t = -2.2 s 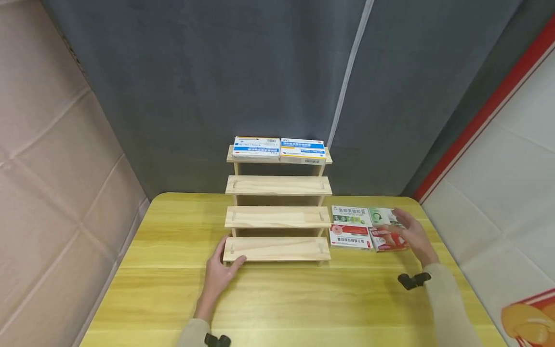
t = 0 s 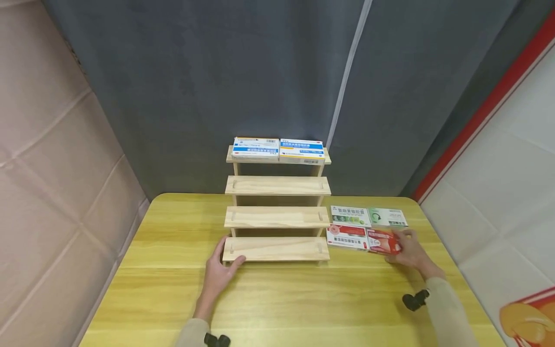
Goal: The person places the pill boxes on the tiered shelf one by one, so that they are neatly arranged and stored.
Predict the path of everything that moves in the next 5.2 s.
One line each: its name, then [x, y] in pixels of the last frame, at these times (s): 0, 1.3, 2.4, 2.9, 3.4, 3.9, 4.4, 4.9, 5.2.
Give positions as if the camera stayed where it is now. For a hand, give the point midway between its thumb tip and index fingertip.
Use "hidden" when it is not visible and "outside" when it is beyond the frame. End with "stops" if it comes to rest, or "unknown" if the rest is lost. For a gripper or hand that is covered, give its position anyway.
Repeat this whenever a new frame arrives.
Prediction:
red pill box: [384, 242] [390, 243] [397, 234] [399, 231] [399, 230] [397, 228] [395, 225] [393, 220] [389, 217]
right hand: [391, 247] [406, 251] [412, 246] [413, 245] [411, 243] [409, 242] [407, 239] [405, 234] [402, 232]

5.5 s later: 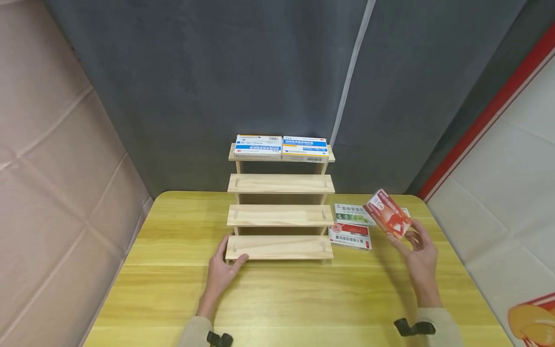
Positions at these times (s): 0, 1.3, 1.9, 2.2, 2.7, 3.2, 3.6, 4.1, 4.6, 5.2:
red pill box: [388, 214] [351, 206] [333, 204] [326, 203] [312, 200] [302, 196] [294, 196] [280, 189] [266, 185] [262, 181]
right hand: [402, 230] [370, 218] [353, 212] [344, 210] [332, 204] [321, 200] [312, 196] [297, 188] [282, 184] [277, 180]

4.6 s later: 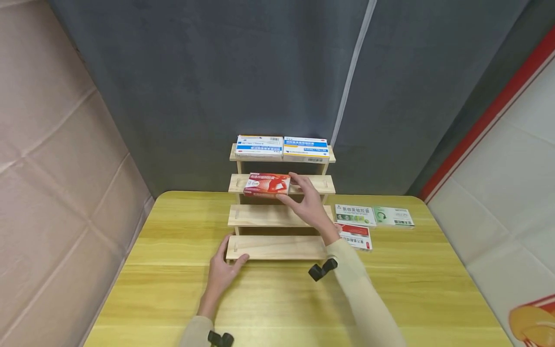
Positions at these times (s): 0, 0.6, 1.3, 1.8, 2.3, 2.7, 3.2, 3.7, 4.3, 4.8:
right hand: [283, 185] [277, 180] [275, 180] [276, 181] [287, 185] [301, 188] [314, 190] [331, 192] [348, 200] [355, 211]

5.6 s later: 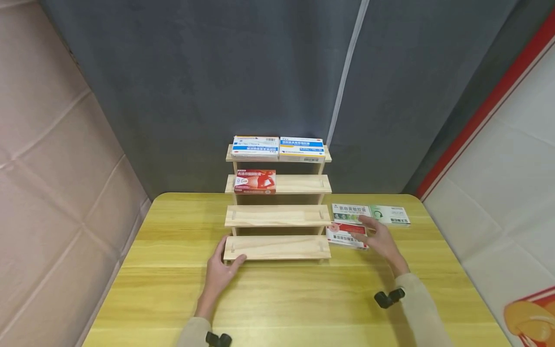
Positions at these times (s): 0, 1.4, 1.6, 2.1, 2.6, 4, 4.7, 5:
white pill box with red band: [347, 235] [346, 234] [347, 235] [349, 235] [351, 232] [357, 229] stops
right hand: [357, 226] [360, 238] [362, 239] [364, 241] [369, 238] [374, 236] stops

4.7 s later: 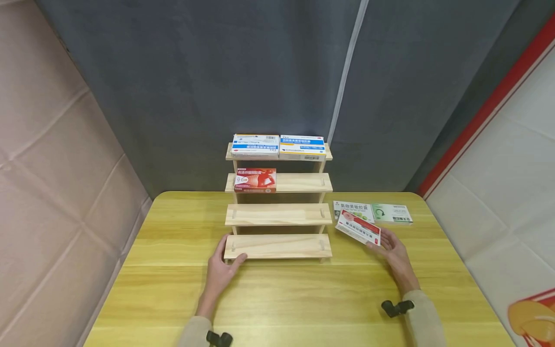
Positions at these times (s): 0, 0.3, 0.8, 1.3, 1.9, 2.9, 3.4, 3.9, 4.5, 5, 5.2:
white pill box with red band: [358, 228] [358, 228] [359, 228] [359, 225] [362, 217] [361, 205] [355, 199] [347, 192] [330, 190] [321, 185] [316, 184]
right hand: [376, 235] [376, 235] [377, 235] [377, 234] [381, 226] [379, 215] [375, 209] [366, 202] [350, 196] [341, 189] [336, 189]

